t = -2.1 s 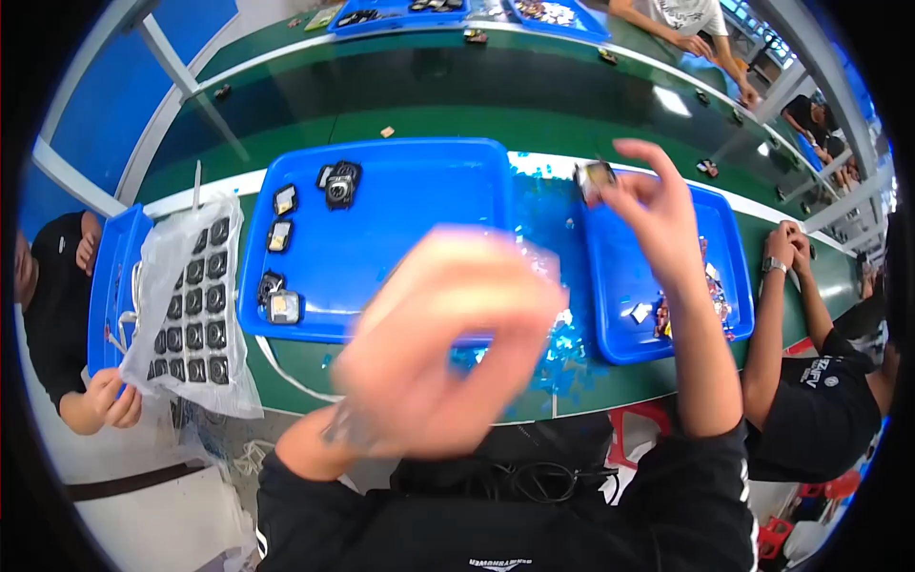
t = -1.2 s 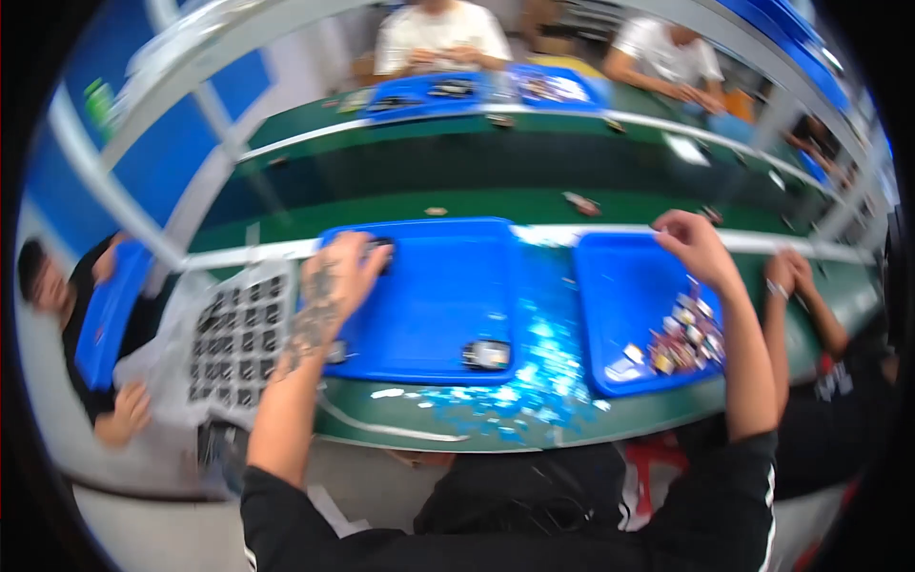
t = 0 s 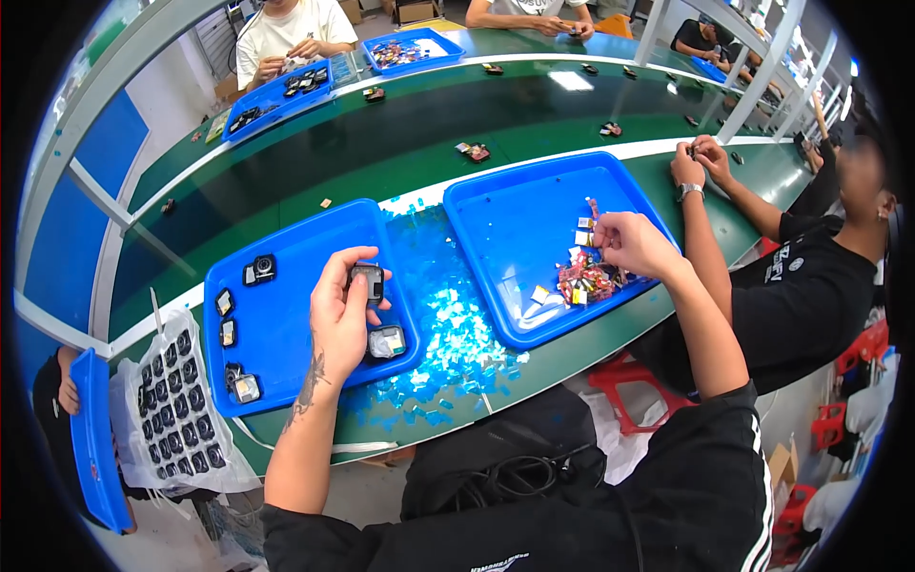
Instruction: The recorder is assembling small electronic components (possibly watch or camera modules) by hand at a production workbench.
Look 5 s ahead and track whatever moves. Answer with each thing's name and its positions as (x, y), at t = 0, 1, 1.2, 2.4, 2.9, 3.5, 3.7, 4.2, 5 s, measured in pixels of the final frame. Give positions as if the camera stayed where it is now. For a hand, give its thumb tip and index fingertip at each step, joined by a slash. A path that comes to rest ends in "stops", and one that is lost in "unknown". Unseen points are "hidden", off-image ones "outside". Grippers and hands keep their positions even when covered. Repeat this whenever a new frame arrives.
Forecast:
black mini camera housing: (366, 285) (420, 300) (422, 297) (398, 289) (404, 302) (421, 296) (418, 299) (432, 289) (448, 309)
red circuit board with battery: (588, 236) (453, 339) (459, 335) (432, 295) (429, 324) (442, 331) (464, 322) (444, 330) (453, 331)
left hand: (362, 276)/(373, 251) (449, 332)/(447, 323) (451, 326)/(452, 318) (435, 305)/(429, 296) (417, 324)/(404, 270) (407, 300)/(408, 273) (397, 292)/(405, 278) (423, 315)/(421, 271) (431, 331)/(438, 290)
right hand: (606, 249)/(602, 244) (457, 301)/(458, 300) (456, 297)/(460, 307) (440, 292)/(434, 291) (447, 312)/(443, 303) (447, 312)/(440, 303) (459, 308)/(452, 298) (442, 303)/(441, 292) (443, 315)/(474, 295)

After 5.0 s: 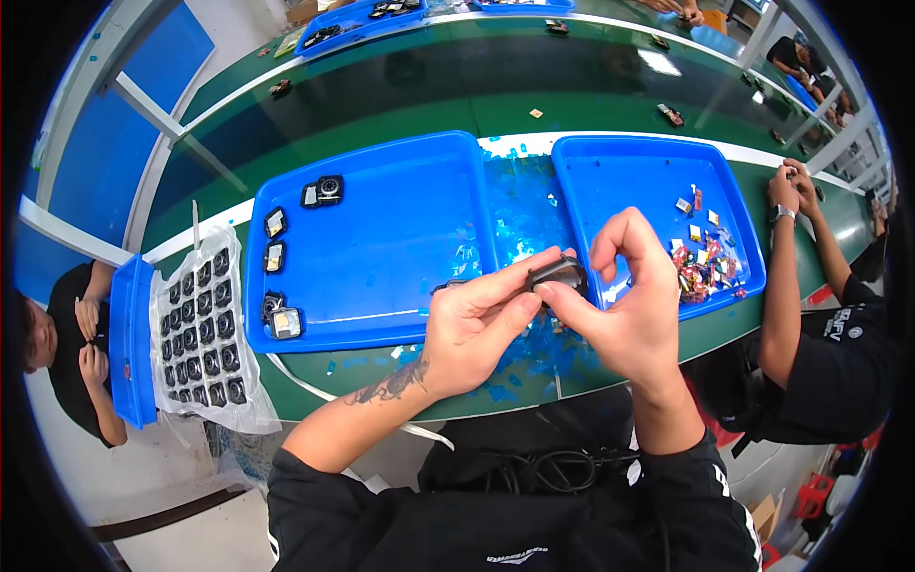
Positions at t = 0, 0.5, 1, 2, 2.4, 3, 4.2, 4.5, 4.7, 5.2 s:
black mini camera housing: (556, 276) (554, 263) (517, 242) (539, 260) (540, 256) (507, 135) (586, 96) stops
red circuit board with battery: (555, 305) (564, 307) (537, 279) (552, 276) (548, 273) (507, 145) (586, 99) stops
black mini camera housing: (329, 189) (329, 189) (329, 189) (329, 189) (329, 189) (329, 189) (419, 235) (487, 265) (501, 260) (517, 303)
left hand: (533, 298)/(548, 252) (529, 272)/(541, 237) (508, 251)/(523, 204) (543, 292)/(553, 252) (537, 284)/(547, 236) (531, 279)/(475, 193) (418, 230)/(437, 220) (487, 241)/(497, 231) (499, 235)/(513, 222) (554, 313)/(554, 292)
right hand: (552, 282)/(595, 269) (565, 251)/(561, 222) (560, 297)/(564, 259) (563, 279)/(578, 258) (555, 278)/(584, 274) (534, 143)/(531, 95) (477, 241)/(459, 224) (729, 245)/(737, 235) (750, 237)/(750, 237) (567, 299)/(572, 281)

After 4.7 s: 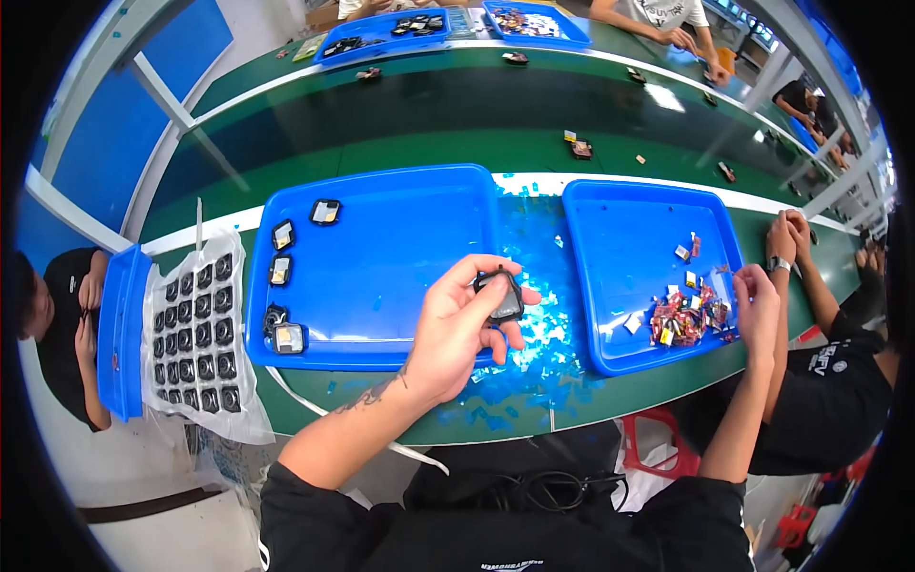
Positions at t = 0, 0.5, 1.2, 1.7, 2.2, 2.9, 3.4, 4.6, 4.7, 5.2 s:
black mini camera housing: (499, 296) (512, 339) (500, 314) (515, 282) (535, 284) (536, 290) (555, 314) (538, 315) (534, 312) (536, 300)
red circuit board with battery: hidden (557, 338) (534, 320) (564, 315) (542, 317) (534, 330) hidden (553, 322) (551, 317) (547, 307)
left hand: (502, 276)/(515, 263) (550, 352)/(551, 333) (535, 309)/(535, 309) (511, 304)/(509, 241) (519, 314)/(525, 254) (525, 324)/(531, 265) (527, 338)/(545, 285) (533, 325)/(542, 313) (532, 321)/(542, 295) (526, 320)/(539, 272)
right hand: (738, 279)/(738, 279) (564, 341)/(569, 324) (567, 311)/(565, 295) (585, 309)/(587, 296) (537, 307)/(545, 297) (540, 309)/(543, 296) (551, 312)/(581, 304) (555, 323)/(565, 308) (551, 322)/(567, 302) (546, 316)/(574, 306)

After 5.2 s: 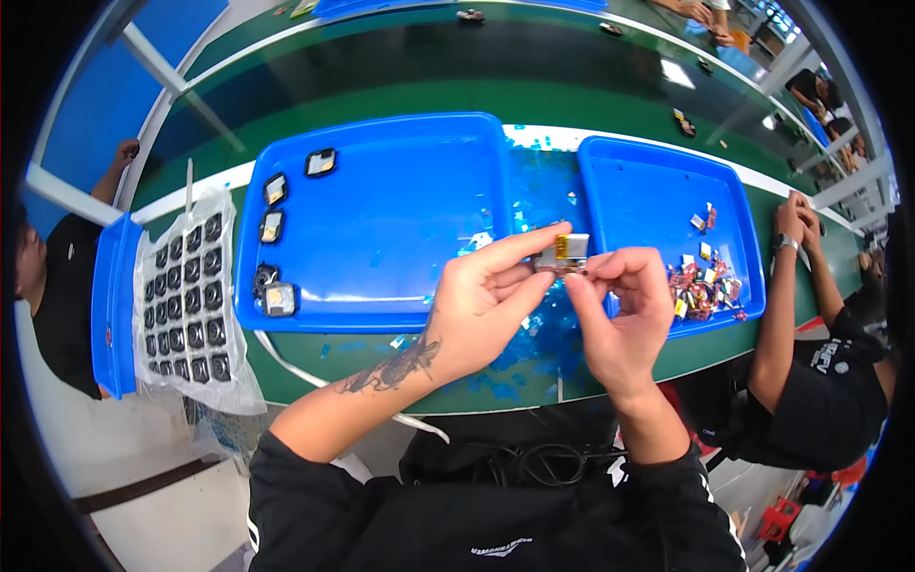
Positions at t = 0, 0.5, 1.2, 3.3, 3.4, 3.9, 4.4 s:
black mini camera housing: (558, 259) (554, 254) (559, 112) (615, 116) stops
red circuit board with battery: (570, 267) (560, 265) (561, 116) (617, 121) stops
black mini camera housing: (320, 162) (320, 162) (320, 162) (550, 256) (545, 256) (530, 248) (537, 246)
red circuit board with battery: hidden hidden hidden (588, 312) (575, 310) (560, 282) (607, 286)
left hand: (547, 280)/(563, 229) (547, 273)/(535, 200) (550, 282)/(518, 189) (572, 329)/(585, 301) (567, 327)/(573, 305) (558, 288)/(554, 276) (526, 255)/(533, 202)
right hand: (567, 278)/(598, 268) (554, 273)/(573, 226) (565, 118)/(578, 99) (600, 310)/(612, 290) (585, 307)/(598, 293) (583, 293)/(570, 259) (603, 276)/(604, 254)

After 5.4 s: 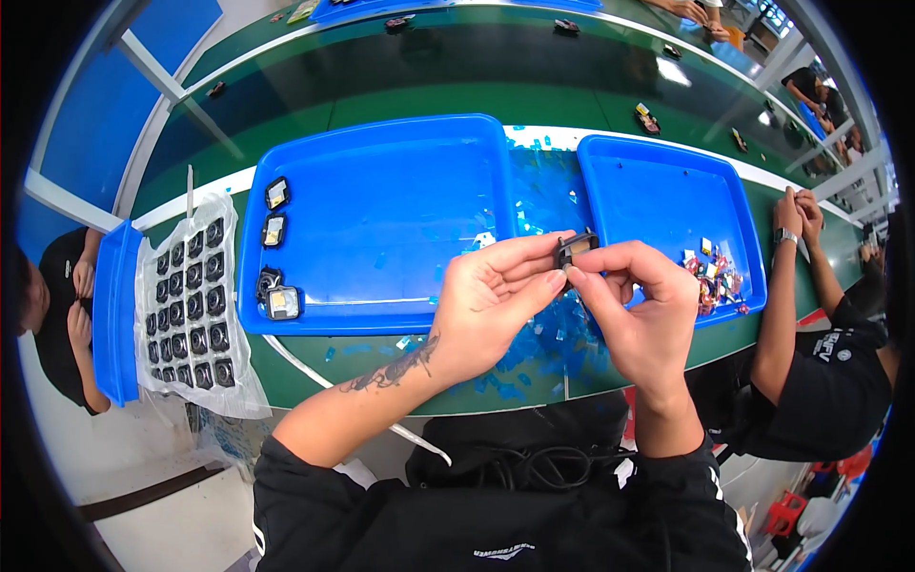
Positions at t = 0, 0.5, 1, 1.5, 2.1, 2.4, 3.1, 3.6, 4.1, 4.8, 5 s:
black mini camera housing: (576, 250) (586, 272) (557, 238) (565, 258) (567, 280) (562, 295) (572, 269) (577, 273) (577, 277) (556, 278) (562, 278)
red circuit board with battery: (576, 286) (568, 287) (560, 289) (580, 294) (591, 305) (587, 307) (575, 289) stops
left hand: (559, 280)/(568, 235) (555, 300)/(569, 257) (535, 248)/(536, 204) (547, 289)/(578, 262) (564, 306)/(583, 282) (569, 316)/(577, 300) (564, 303)/(577, 258) (568, 304)/(584, 265) (570, 306)/(587, 268) (560, 301)/(564, 242) (566, 300)/(567, 237)
right hand: (578, 272)/(582, 261) (579, 285)/(598, 286) (573, 315)/(595, 276) (587, 300)/(597, 274) (609, 301)/(604, 289) (605, 311)/(604, 305) (594, 292)/(610, 268) (595, 299)/(612, 258) (593, 298)/(610, 252) (654, 237)/(657, 229) (657, 182)/(656, 173)

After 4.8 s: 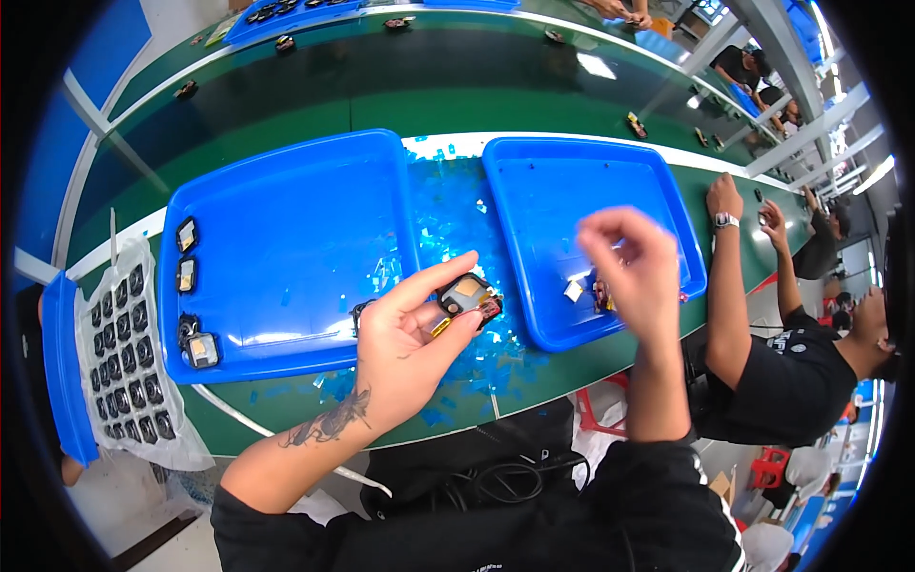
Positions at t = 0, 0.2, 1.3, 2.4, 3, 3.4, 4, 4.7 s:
black mini camera housing: (467, 297) (474, 297) (462, 302) (467, 307) (466, 288) (466, 289) (469, 308) (472, 317)
red circuit board with battery: (488, 309) (494, 309) (483, 301) (491, 298) (492, 293) (499, 296) (504, 313) (510, 334)
left hand: (474, 321)/(472, 257) (481, 320)/(476, 251) (475, 316)/(478, 260) (482, 314)/(495, 284) (483, 308)/(496, 276) (483, 312)/(499, 279) (479, 324)/(507, 294) (479, 332)/(507, 310)
right hand: (576, 238)/(579, 229) (578, 177)/(577, 167) (538, 270)/(541, 265) (512, 290)/(520, 277) (506, 288)/(512, 281) (509, 286)/(514, 280) (517, 302)/(529, 292) (515, 321)/(530, 289)

